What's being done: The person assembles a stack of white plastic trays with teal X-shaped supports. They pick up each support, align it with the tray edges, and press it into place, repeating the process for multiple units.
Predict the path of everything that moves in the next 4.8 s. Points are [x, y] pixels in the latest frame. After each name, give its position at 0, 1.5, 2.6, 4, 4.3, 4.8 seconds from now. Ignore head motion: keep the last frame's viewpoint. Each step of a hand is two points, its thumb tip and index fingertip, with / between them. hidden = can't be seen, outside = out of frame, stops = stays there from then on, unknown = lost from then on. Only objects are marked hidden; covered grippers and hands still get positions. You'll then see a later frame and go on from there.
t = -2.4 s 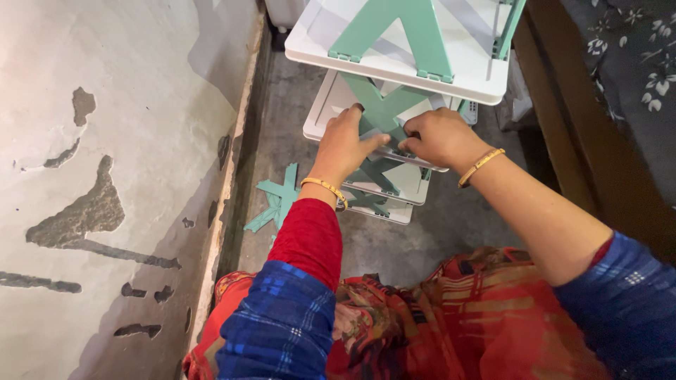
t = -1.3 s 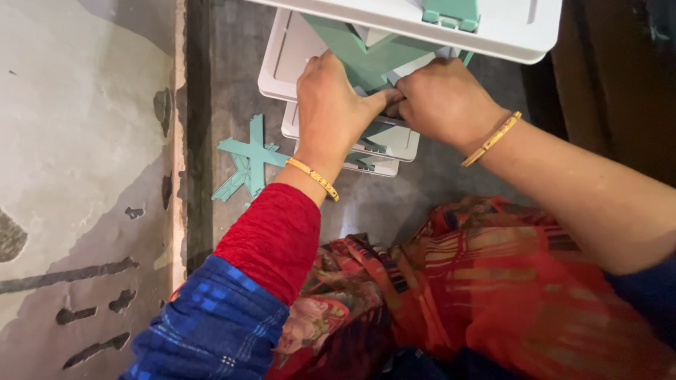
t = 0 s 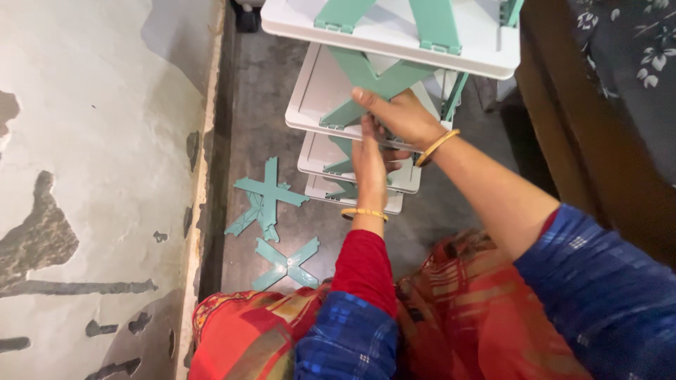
white plastic tray rack: [380, 90] [370, 74] [365, 81] [377, 107] [383, 112] [386, 128]
teal X-shaped support: [377, 91] [373, 88] [380, 107] [401, 97] [405, 109] [409, 121]
left hand: [363, 119]/[382, 124] [355, 129]/[372, 130] [326, 142]/[327, 137] [322, 136]/[345, 169] [325, 140]/[352, 149] [327, 141]/[352, 161]
right hand: [357, 98]/[363, 108] [353, 95]/[368, 110] [329, 164]/[322, 149] [353, 142]/[363, 137] [355, 152]/[356, 145] [359, 169]/[354, 161]

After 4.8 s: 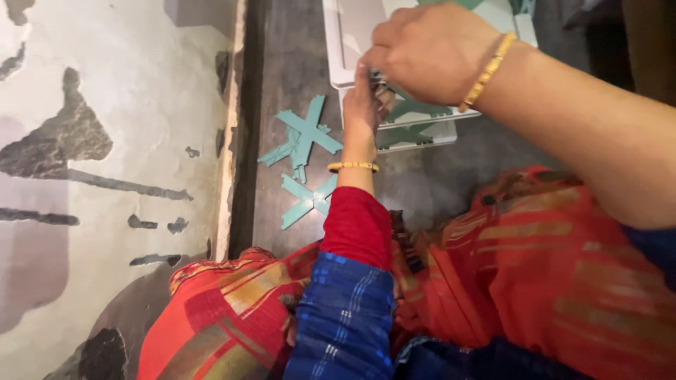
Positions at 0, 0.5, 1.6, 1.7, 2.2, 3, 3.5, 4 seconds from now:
white plastic tray rack: [423, 37] [431, 16] [424, 21] [419, 22] [425, 17] [424, 19] [423, 25] [425, 24]
left hand: [356, 59]/[383, 86] [363, 64]/[364, 73] [361, 62]/[363, 63] stops
right hand: [385, 78]/[381, 69] [412, 61]/[413, 64] [407, 30]/[411, 59] [404, 28]/[405, 54] [411, 24]/[413, 53] [407, 20]/[415, 50] [396, 51]/[405, 74] [387, 52]/[401, 71]

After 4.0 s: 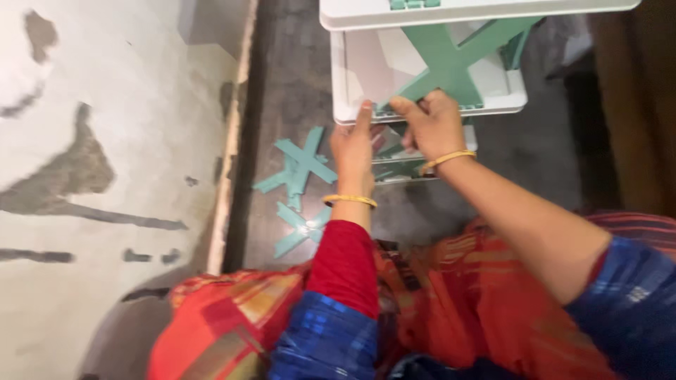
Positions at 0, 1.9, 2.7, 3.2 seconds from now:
white plastic tray rack: [428, 69] [418, 99] [418, 70] [419, 77]
teal X-shaped support: [449, 63] hidden [463, 45] [466, 46]

